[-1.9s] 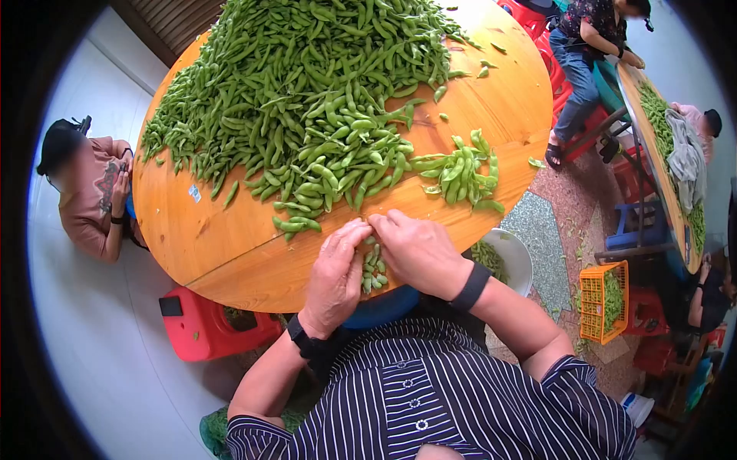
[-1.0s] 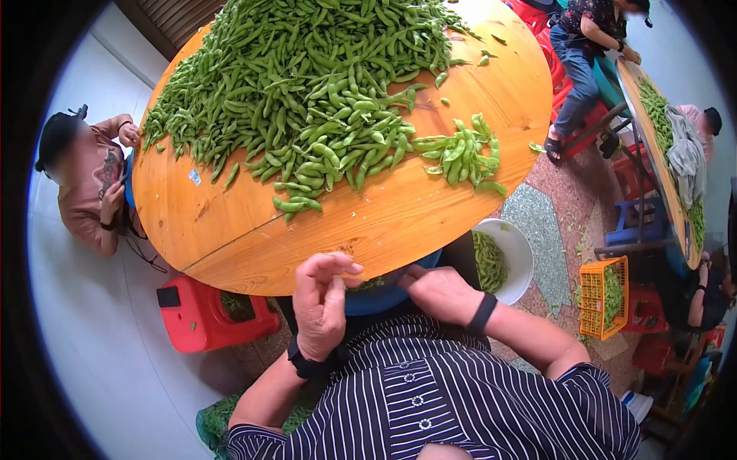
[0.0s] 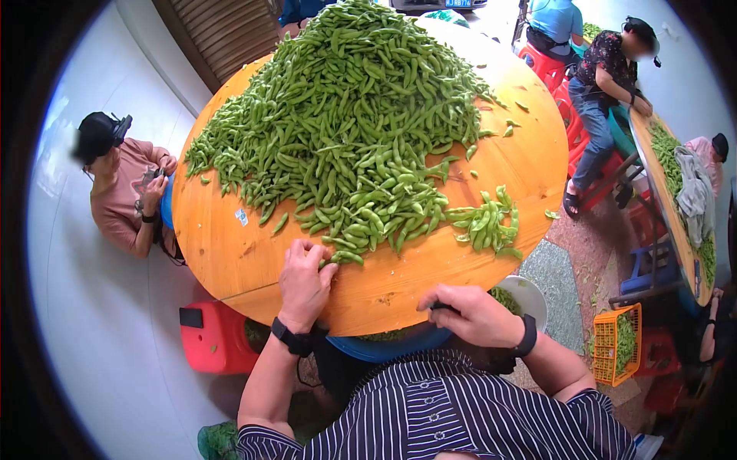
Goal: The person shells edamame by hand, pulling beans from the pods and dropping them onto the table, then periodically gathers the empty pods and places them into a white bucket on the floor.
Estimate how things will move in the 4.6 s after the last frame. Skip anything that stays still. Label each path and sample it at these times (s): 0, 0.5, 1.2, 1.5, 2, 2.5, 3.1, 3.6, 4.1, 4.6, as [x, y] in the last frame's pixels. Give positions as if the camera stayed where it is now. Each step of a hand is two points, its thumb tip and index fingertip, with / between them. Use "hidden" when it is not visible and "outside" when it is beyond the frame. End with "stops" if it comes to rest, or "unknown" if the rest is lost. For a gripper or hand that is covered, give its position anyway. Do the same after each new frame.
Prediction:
small black peeling tool: [442, 307] [426, 284] [428, 281] [423, 281] [430, 281] [431, 279] [432, 275] [432, 280] stops
green edamame pod: [326, 263] [404, 277] [412, 276] [414, 280] [414, 283] [413, 278] [416, 275] [418, 280] [412, 281] [417, 274]
left hand: [330, 264]/[325, 255] [408, 291]/[408, 284] [415, 290]/[405, 289] [415, 292]/[405, 286] [419, 296]/[407, 291] [412, 285]/[416, 288] [420, 288]/[411, 284] [422, 296]/[415, 293] [411, 287]/[413, 285] [413, 269]/[413, 273]
right hand: [438, 315]/[428, 308] [424, 288]/[416, 279] [427, 283]/[424, 275] [424, 283]/[425, 277] [425, 284]/[425, 282] [427, 281]/[424, 280] [421, 281]/[419, 285] [426, 288]/[427, 296] [424, 288]/[426, 292] [417, 283]/[422, 283]

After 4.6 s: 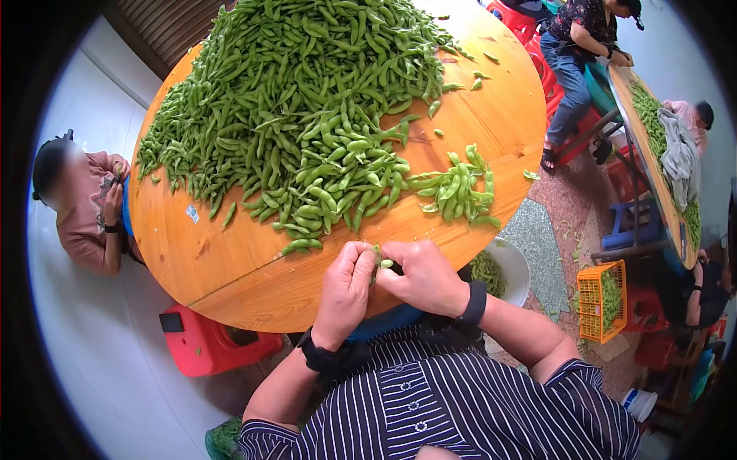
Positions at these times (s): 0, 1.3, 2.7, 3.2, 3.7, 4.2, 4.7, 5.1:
small black peeling tool: [394, 267] [410, 241] [465, 201] hidden hidden hidden [423, 228] [405, 258]
green edamame pod: [379, 258] [386, 263] [429, 208] hidden hidden hidden hidden hidden
green edamame pod: hidden hidden hidden hidden hidden hidden [352, 237] [384, 251]
pile of empty pods: [457, 189] [457, 189] [457, 189] [457, 189] [457, 189] [475, 159] [489, 176] [489, 176]
left hand: [373, 253]/[375, 256] [377, 254]/[379, 254] [362, 258]/[362, 253] [401, 255]/[397, 250] [374, 270]/[367, 254] [362, 245]/[362, 226] [357, 233]/[354, 222] [379, 263]/[377, 253]
right hand: [380, 268]/[387, 266] [390, 246]/[390, 255] [442, 197]/[444, 206] [446, 204]/[449, 187] [390, 216]/[393, 209] [442, 182]/[447, 176] [424, 223]/[418, 214] [399, 261]/[392, 256]

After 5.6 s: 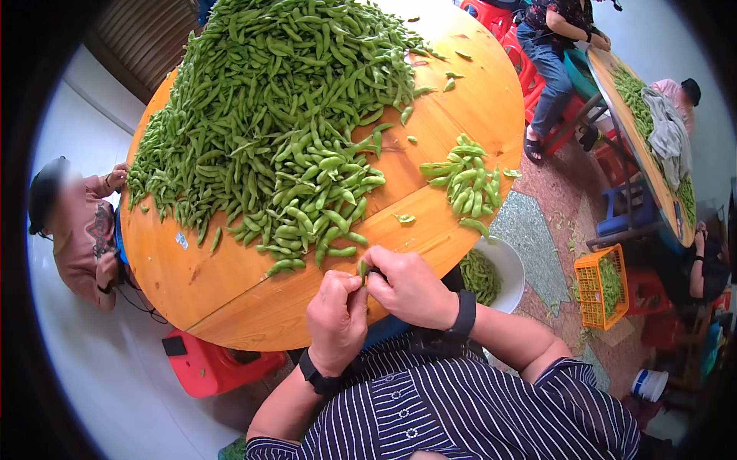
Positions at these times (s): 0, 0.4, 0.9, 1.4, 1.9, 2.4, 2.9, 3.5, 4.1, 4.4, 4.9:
small black peeling tool: [374, 271] [375, 274] [376, 276] [373, 281] [369, 286] hidden hidden [380, 272] [382, 274] hidden hidden
green edamame pod: [363, 269] [360, 278] [361, 275] [360, 277] [351, 282] [412, 233] [433, 203] stops
green edamame pod: hidden hidden hidden hidden hidden hidden [334, 254] [360, 268] [365, 273] stops
left hand: [362, 290]/[356, 284] [355, 290]/[352, 288] [355, 284]/[353, 282] [354, 277]/[355, 280] [344, 288]/[353, 280] [348, 285]/[352, 272] [338, 266]/[334, 257] [357, 282]/[354, 276] [363, 289]/[358, 284] [359, 288]/[359, 284] [358, 286]/[361, 286]
right hand: [373, 275]/[365, 263] [371, 279]/[369, 278] [372, 276]/[371, 280] [368, 282]/[373, 290] [360, 285]/[369, 285] [426, 231]/[432, 238] [419, 236]/[416, 226] [373, 276]/[368, 279] [372, 273]/[368, 265] [376, 280]/[370, 285] [374, 282]/[372, 287]

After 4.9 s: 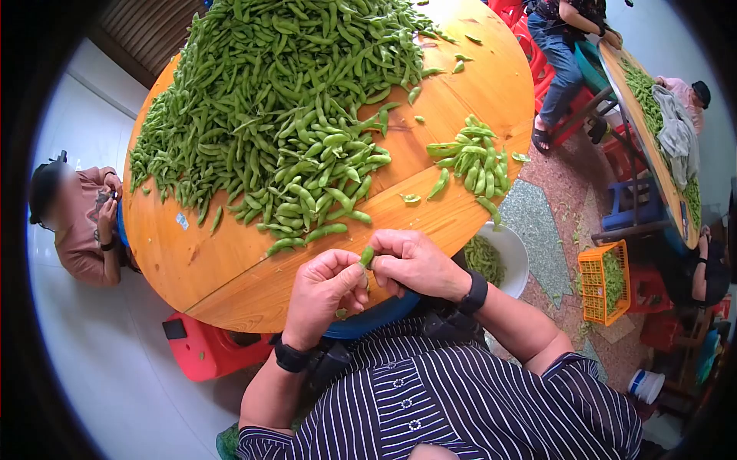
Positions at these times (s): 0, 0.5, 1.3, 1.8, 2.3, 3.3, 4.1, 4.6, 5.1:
small black peeling tool: hidden hidden [374, 250] [373, 244] [374, 246] [378, 251] [386, 252] [397, 285] [387, 239]
green edamame pod: [366, 258] [363, 259] [355, 259] [349, 259] [353, 251] [357, 259] [363, 257] [367, 267] [364, 236]
left hand: [360, 266]/[363, 266] [355, 263]/[359, 272] [357, 248]/[351, 248] [344, 242]/[349, 246] [343, 243]/[350, 242] [346, 252]/[354, 252] [367, 276]/[356, 268] [361, 274]/[363, 275] [352, 267]/[352, 259]
right hand: [377, 262]/[375, 267] [372, 262]/[369, 271] [365, 251]/[367, 247] [363, 249]/[359, 250] [359, 248]/[366, 241] [362, 259]/[366, 252] [366, 255]/[368, 259] [365, 256]/[366, 268] [372, 241]/[374, 235]

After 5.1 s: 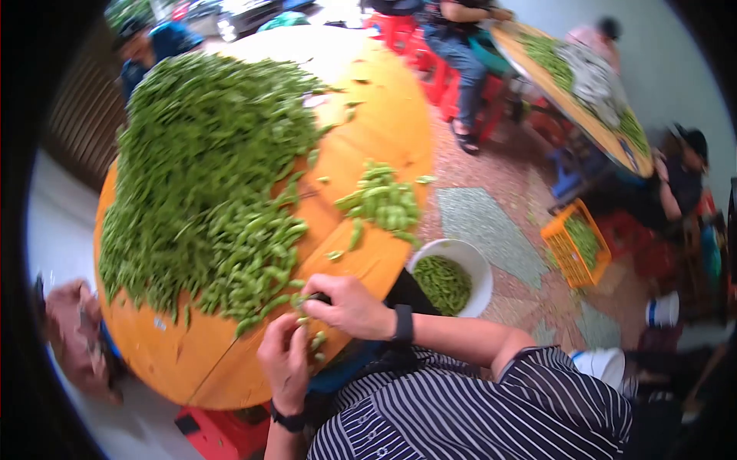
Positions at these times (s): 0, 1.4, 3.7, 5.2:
left hand: [301, 329]/[299, 322] [312, 332]/[309, 329] [298, 343]/[295, 343] [272, 323]/[267, 312]
right hand: [306, 304]/[309, 298] [492, 261]/[493, 259] [455, 274]/[457, 279] [313, 305]/[306, 299]

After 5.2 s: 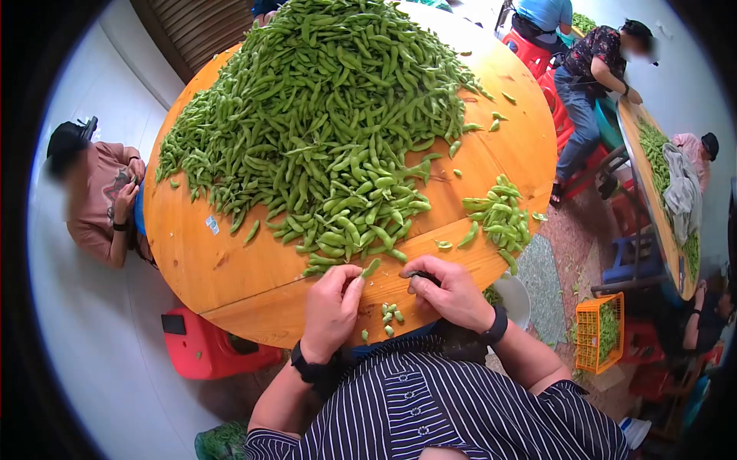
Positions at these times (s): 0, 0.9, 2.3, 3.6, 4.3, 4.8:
small black peeling tool: [423, 277] [409, 280] [420, 305] [419, 275] [417, 280] [418, 291]
green edamame pod: [370, 269] [394, 279] [386, 286] [393, 290] [394, 302] [395, 294]
left hand: [361, 281]/[360, 269] [390, 295]/[386, 287] [374, 279]/[387, 283] [382, 270]/[394, 289] [388, 278]/[396, 287] [399, 296]/[398, 293]
right hand: [415, 282]/[407, 274] [407, 283]/[398, 272] [400, 285]/[399, 291] [400, 281]/[400, 281] [399, 284]/[404, 278] [401, 293]/[412, 285]

